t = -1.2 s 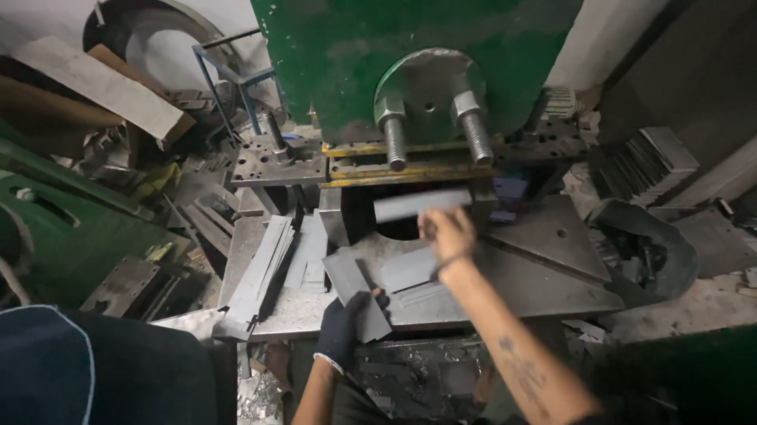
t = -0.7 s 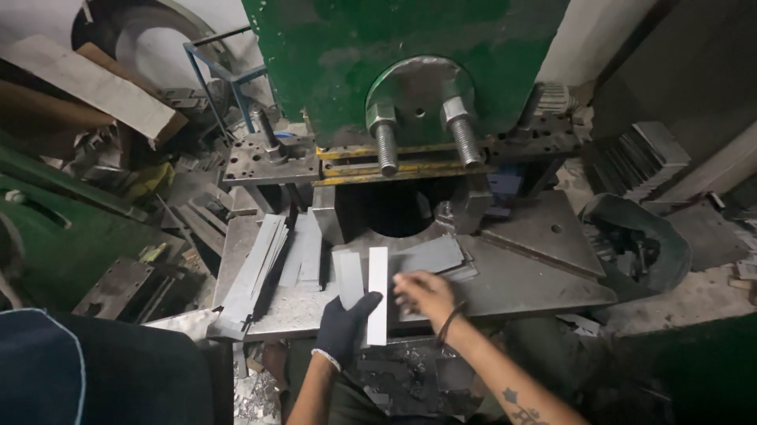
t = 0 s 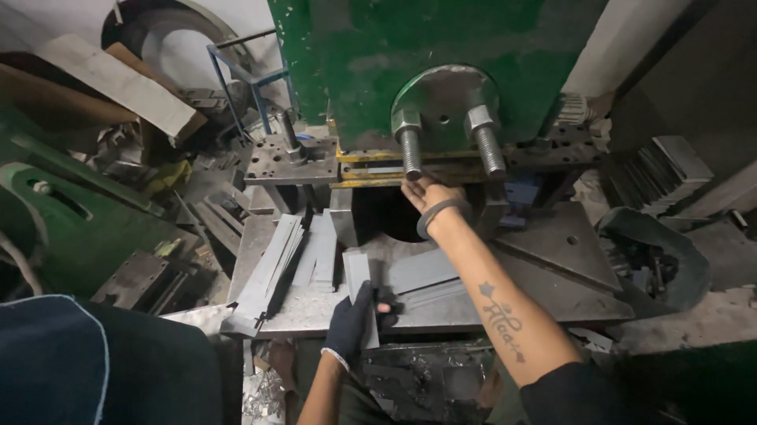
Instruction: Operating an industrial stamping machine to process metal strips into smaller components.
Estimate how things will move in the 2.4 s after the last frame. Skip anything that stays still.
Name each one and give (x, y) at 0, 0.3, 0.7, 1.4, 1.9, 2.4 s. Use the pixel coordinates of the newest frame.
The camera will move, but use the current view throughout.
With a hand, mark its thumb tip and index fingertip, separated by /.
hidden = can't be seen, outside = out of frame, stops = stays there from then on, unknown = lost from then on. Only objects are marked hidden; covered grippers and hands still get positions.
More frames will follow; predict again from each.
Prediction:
grey metal strip: (396, 170) (395, 172) (393, 171) (421, 174) (445, 273) (445, 273)
bunch of grey metal strips: (360, 293) (358, 295) (359, 297) (361, 276) (355, 273) (349, 278)
left hand: (364, 287)/(381, 297) (363, 288)/(378, 298) (353, 286)/(381, 292) (374, 281)/(368, 275) (378, 275)/(364, 272) (359, 284)/(362, 285)
right hand: (424, 180)/(423, 175) (430, 174)/(430, 177) (428, 174)/(429, 176) (429, 178)/(429, 177) (443, 278)/(447, 281) (403, 273)/(408, 248)

